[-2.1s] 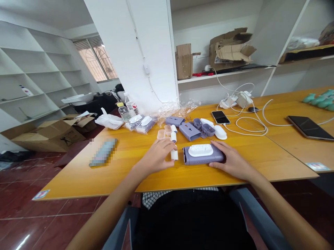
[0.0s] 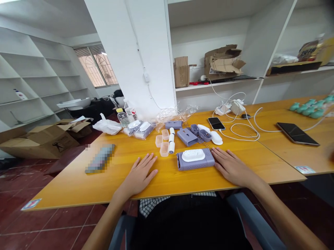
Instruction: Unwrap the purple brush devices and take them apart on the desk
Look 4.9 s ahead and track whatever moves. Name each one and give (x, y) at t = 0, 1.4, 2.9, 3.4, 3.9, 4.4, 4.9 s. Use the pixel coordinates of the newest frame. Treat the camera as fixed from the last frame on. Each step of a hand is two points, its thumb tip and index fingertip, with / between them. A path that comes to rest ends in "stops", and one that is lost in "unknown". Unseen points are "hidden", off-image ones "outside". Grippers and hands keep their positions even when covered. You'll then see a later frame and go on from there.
purple brush body with white bristle head: (193, 159) (189, 159) (184, 166) stops
purple end cap: (210, 157) (206, 158) (201, 163) stops
left hand: (156, 171)/(158, 158) (174, 176)/(175, 161) (170, 177)/(172, 161) (168, 174)/(169, 167) (168, 177)/(172, 171) (168, 180)/(169, 173) (167, 178)/(168, 173)
right hand: (214, 163)/(208, 152) (212, 164)/(205, 160) (200, 174)/(207, 169) (201, 174)/(208, 171) (202, 174)/(208, 171) (202, 174)/(209, 172) (202, 175)/(210, 172)

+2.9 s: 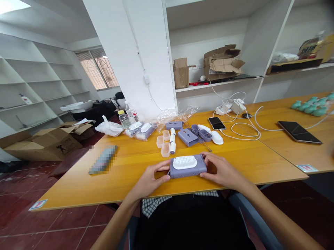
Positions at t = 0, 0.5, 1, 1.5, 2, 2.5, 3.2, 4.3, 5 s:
left hand: (171, 176)/(173, 161) (169, 174)/(170, 167) (169, 176)/(173, 171) (170, 180)/(170, 173) (169, 178)/(169, 173) (168, 178)/(169, 174) (171, 169)/(172, 166) (171, 171)/(173, 172) (177, 183)/(172, 181)

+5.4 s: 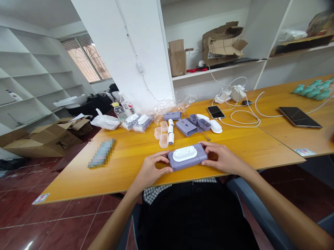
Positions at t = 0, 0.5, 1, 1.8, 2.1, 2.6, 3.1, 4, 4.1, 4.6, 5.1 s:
purple end cap: (202, 153) (202, 153) (202, 153) (203, 151) (203, 151) (203, 152) (203, 158) (202, 158) (203, 158) (204, 158) (209, 154)
left hand: (174, 169)/(170, 166) (174, 167)/(169, 157) (174, 167)/(171, 159) (173, 161)/(170, 159) (171, 160)/(174, 159) (177, 172)/(177, 162) (177, 171)/(175, 167) (174, 163)/(173, 165) stops
right hand: (201, 162)/(209, 160) (201, 162)/(209, 160) (201, 162)/(209, 160) (201, 161)/(210, 160) (201, 161)/(209, 160) (202, 162)/(209, 158) (204, 168)/(199, 153) (205, 163)/(197, 153) (204, 162)/(197, 153) (203, 159)/(198, 154) (211, 157)/(209, 154)

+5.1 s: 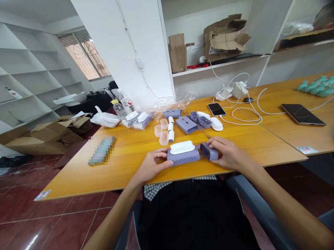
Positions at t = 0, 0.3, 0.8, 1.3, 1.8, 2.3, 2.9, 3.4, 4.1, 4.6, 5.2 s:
purple brush body with white bristle head: (183, 153) (181, 151) (178, 147) (176, 144) (176, 137) (169, 143) stops
purple end cap: (209, 151) (213, 146) (218, 139) (214, 140) (207, 134) (208, 137) (208, 137) (208, 137) (223, 145) (211, 151) (219, 141)
small white roller: (171, 136) (171, 136) (171, 136) (169, 133) (166, 130) stops
metal coil spring: hidden (200, 147) (202, 139) (198, 140) (195, 135) (193, 138) (193, 138) (193, 138) (204, 145) (199, 153) (203, 156)
translucent pink cap: (164, 138) (164, 138) (164, 138) (162, 135) (159, 131) stops
translucent pink cap: (158, 131) (158, 131) (158, 131) (158, 131) (151, 130) stops
left hand: (173, 163)/(173, 162) (172, 162)/(166, 158) (169, 157)/(167, 146) (167, 154)/(166, 144) (167, 146)/(167, 137) (158, 157)/(153, 143) (158, 158)/(157, 147) (158, 158)/(156, 147) (153, 157)/(156, 152) (193, 161)/(195, 153) (195, 158)/(194, 156)
right hand: (211, 155)/(209, 151) (217, 149)/(213, 142) (224, 146)/(215, 136) (223, 146)/(214, 138) (215, 139)/(206, 131) (218, 145)/(212, 132) (215, 147)/(212, 137) (216, 147)/(210, 133) (220, 148)/(220, 142) (206, 158)/(204, 145) (214, 145)/(217, 138)

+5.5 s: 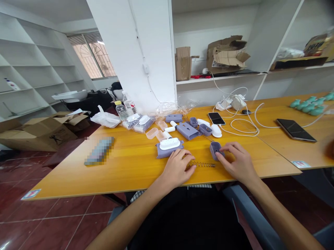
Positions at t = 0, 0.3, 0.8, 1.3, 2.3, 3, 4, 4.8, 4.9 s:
purple end cap: (216, 150) (216, 142) (216, 139) stops
metal coil spring: (204, 165) (202, 164) (203, 163) (207, 159) (198, 163) (199, 166) (208, 148) hidden hidden
small purple pusher plate: hidden hidden hidden (191, 161) (189, 163) (193, 166) (194, 160) (205, 143) (206, 142)
left hand: (194, 166)/(195, 161) (193, 166)/(195, 163) (188, 167)/(198, 157) (195, 168)/(197, 157) (203, 181)/(197, 155) (201, 179)/(199, 159) (202, 171)/(197, 161) (212, 163)/(209, 150) (211, 164)/(209, 149)
right hand: (217, 153)/(218, 152) (215, 155)/(211, 148) (204, 169)/(201, 162) (212, 160)/(211, 160) (196, 168)/(193, 161) (197, 169)/(199, 167) (208, 155)/(207, 141) (209, 149)/(209, 152) (209, 149)/(207, 150)

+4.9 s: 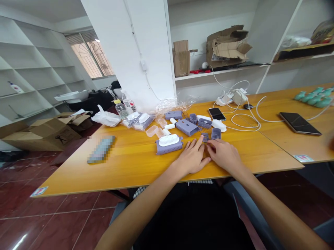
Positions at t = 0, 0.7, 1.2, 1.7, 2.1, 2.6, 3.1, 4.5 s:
purple brush body with white bristle head: (169, 144) (169, 144) (169, 144) (169, 144) (169, 144) (169, 144) (175, 149) (177, 153)
left hand: (211, 160)/(208, 146) (150, 156)/(149, 149) (150, 158)/(150, 149) (149, 158)/(150, 149) (149, 158)/(150, 149) (160, 154)/(160, 140) (172, 159)/(169, 141) (176, 167)/(172, 147)
right hand: (208, 146)/(207, 146) (219, 149)/(221, 139) (219, 149)/(222, 140) (219, 149)/(221, 140) (218, 150)/(221, 140) (208, 157)/(209, 147) (179, 155)/(175, 142) (185, 152)/(183, 148)

